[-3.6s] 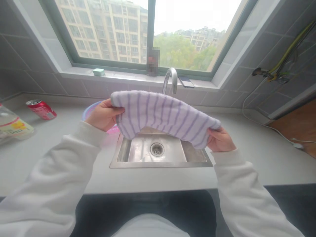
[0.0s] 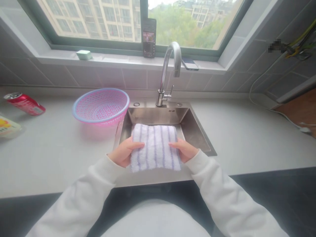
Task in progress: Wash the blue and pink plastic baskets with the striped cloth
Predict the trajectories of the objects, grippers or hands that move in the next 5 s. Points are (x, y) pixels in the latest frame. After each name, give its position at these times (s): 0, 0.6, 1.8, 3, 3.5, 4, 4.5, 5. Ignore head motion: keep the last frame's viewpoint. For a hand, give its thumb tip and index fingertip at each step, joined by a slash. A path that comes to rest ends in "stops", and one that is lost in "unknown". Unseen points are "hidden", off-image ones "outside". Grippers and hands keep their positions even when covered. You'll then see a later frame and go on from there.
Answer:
purple and white striped cloth: (155, 147) (156, 140) (155, 148) (160, 143) (146, 146) (147, 144) (152, 157) (149, 140)
left hand: (148, 145)/(151, 135) (147, 137)/(147, 130) (152, 113)/(149, 120) (151, 129)/(159, 132) (144, 119)/(153, 127) (140, 124)/(155, 123) (154, 152)/(158, 137) (147, 127)/(148, 125)
right hand: (166, 145)/(162, 138) (165, 136)/(164, 131) (154, 144)/(151, 133) (162, 130)/(159, 126) (154, 143)/(141, 133) (149, 151)/(145, 141) (154, 138)/(137, 122) (150, 149)/(140, 134)

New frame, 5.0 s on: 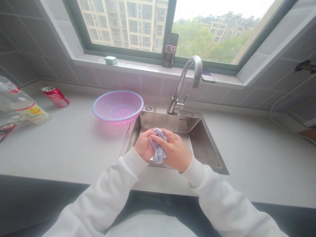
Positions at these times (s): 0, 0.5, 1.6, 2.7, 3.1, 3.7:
purple and white striped cloth: (159, 145) (164, 133) (176, 129) (179, 128) (227, 121) (175, 123)
blue plastic basket: (118, 107) (118, 107) (122, 106) (103, 85) (159, 131) (169, 133)
left hand: (159, 132)/(160, 131) (166, 134)/(159, 128) (118, 110)/(112, 104) (79, 90)/(76, 90) (136, 124)/(133, 121) (151, 122)/(152, 122)
right hand: (159, 155)/(151, 138) (168, 126)/(164, 127) (176, 127)/(176, 124) (181, 126)/(181, 124) (231, 124)/(231, 120) (176, 122)/(179, 117)

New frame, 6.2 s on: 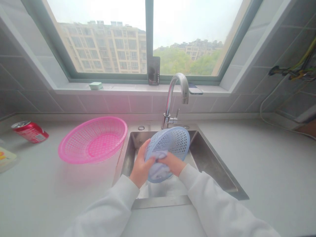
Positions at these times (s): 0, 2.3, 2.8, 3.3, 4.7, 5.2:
right hand: (153, 161)/(151, 155) (160, 164)/(157, 158) (159, 167)/(156, 157) (157, 161)/(153, 155) (155, 161)/(152, 154) (156, 163)/(152, 156)

